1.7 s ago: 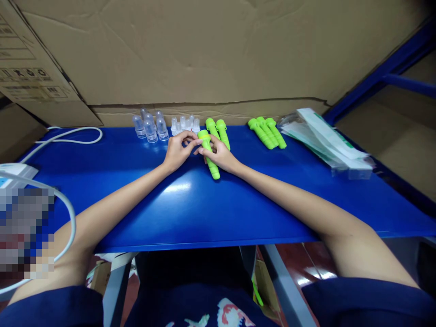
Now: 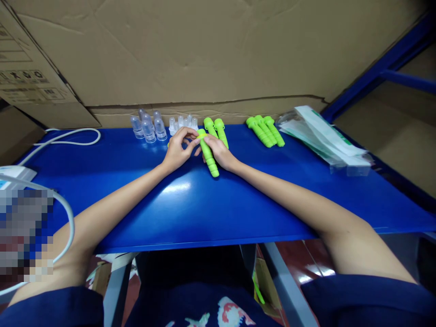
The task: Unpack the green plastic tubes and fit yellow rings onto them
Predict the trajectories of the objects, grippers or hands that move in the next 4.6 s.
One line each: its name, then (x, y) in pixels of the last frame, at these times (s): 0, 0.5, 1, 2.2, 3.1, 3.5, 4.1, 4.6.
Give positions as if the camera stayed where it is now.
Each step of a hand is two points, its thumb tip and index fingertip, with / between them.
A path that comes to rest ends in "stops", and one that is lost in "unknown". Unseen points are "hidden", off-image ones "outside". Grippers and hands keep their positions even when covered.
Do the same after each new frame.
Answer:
green plastic tube: (208, 153) (209, 154) (211, 154) (211, 154) (233, 126) (236, 127) (228, 133) (228, 133)
left hand: (201, 139)/(198, 137) (203, 140)/(198, 138) (199, 138)/(199, 137) (110, 182)/(94, 160) (234, 137)/(233, 124) (195, 134)/(197, 129) (185, 137)/(187, 132) (178, 144)/(175, 141)
right hand: (201, 133)/(197, 142) (199, 135)/(198, 143) (197, 135)/(198, 142) (195, 139)/(196, 145) (228, 108)/(228, 96) (231, 122)/(241, 105) (232, 126)/(231, 117) (248, 130)/(255, 123)

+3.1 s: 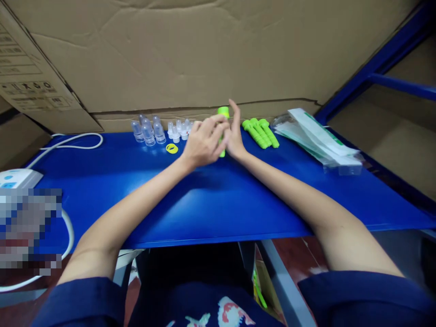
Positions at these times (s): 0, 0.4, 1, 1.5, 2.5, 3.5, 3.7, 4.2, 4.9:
green plastic tube: (255, 134) (255, 134) (255, 134) (253, 135) (196, 151) (196, 152) (197, 152) (200, 147) (199, 146)
yellow plastic ring: (172, 148) (172, 148) (172, 148) (172, 147) (176, 136) (185, 136) stops
left hand: (229, 139)/(228, 127) (193, 138)/(195, 132) (184, 140)/(186, 136) (177, 147)/(174, 144) (177, 131)/(176, 135) (186, 135)/(184, 139) (185, 135)/(183, 139) (189, 141)/(188, 138) (189, 142)/(188, 137)
right hand: (223, 113)/(223, 102) (227, 126)/(237, 109) (228, 129)/(227, 121) (244, 133)/(252, 126) (191, 152)/(188, 136) (192, 153)/(189, 139) (192, 152)/(188, 139) (195, 145)/(194, 135) (195, 145)/(194, 136)

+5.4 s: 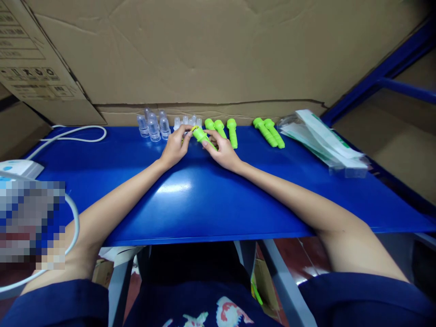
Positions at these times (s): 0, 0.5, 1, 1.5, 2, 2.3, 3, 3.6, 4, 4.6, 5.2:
green plastic tube: (207, 143) (207, 143) (206, 144) (209, 151) stops
left hand: (193, 132)/(194, 130) (193, 133)/(194, 131) (192, 134)/(195, 132) (195, 136)/(196, 134) (199, 139)/(197, 134) (201, 140)/(198, 132) (201, 140)/(201, 134) (197, 140)/(200, 134) stops
right hand: (201, 141)/(198, 132) (201, 141)/(199, 133) (201, 142)/(198, 134) (197, 151)/(196, 126) (203, 158)/(192, 129) (203, 156)/(194, 130) (203, 157)/(196, 131) (202, 156)/(198, 136) (199, 156)/(199, 137) (200, 153)/(201, 136) (199, 152)/(202, 137)

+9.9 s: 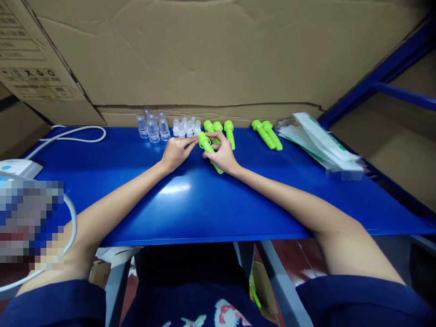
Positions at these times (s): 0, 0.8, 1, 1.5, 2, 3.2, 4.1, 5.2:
left hand: (195, 143)/(199, 138) (198, 142)/(204, 134) (197, 143)/(204, 136) (198, 147)/(207, 132) (201, 152)/(209, 134) (202, 136)/(197, 136) (197, 133)/(193, 133) (199, 145)/(199, 133)

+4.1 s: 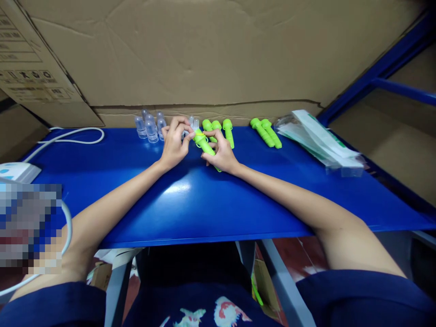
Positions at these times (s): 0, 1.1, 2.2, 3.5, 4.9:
left hand: (196, 133)/(192, 133) (198, 145)/(198, 133) (201, 138)/(195, 136) (196, 138)/(195, 138) (197, 154)/(198, 145)
right hand: (194, 153)/(200, 134) (195, 155)/(198, 135) (197, 146)/(196, 135) (202, 147)/(199, 133) (195, 157)/(194, 143)

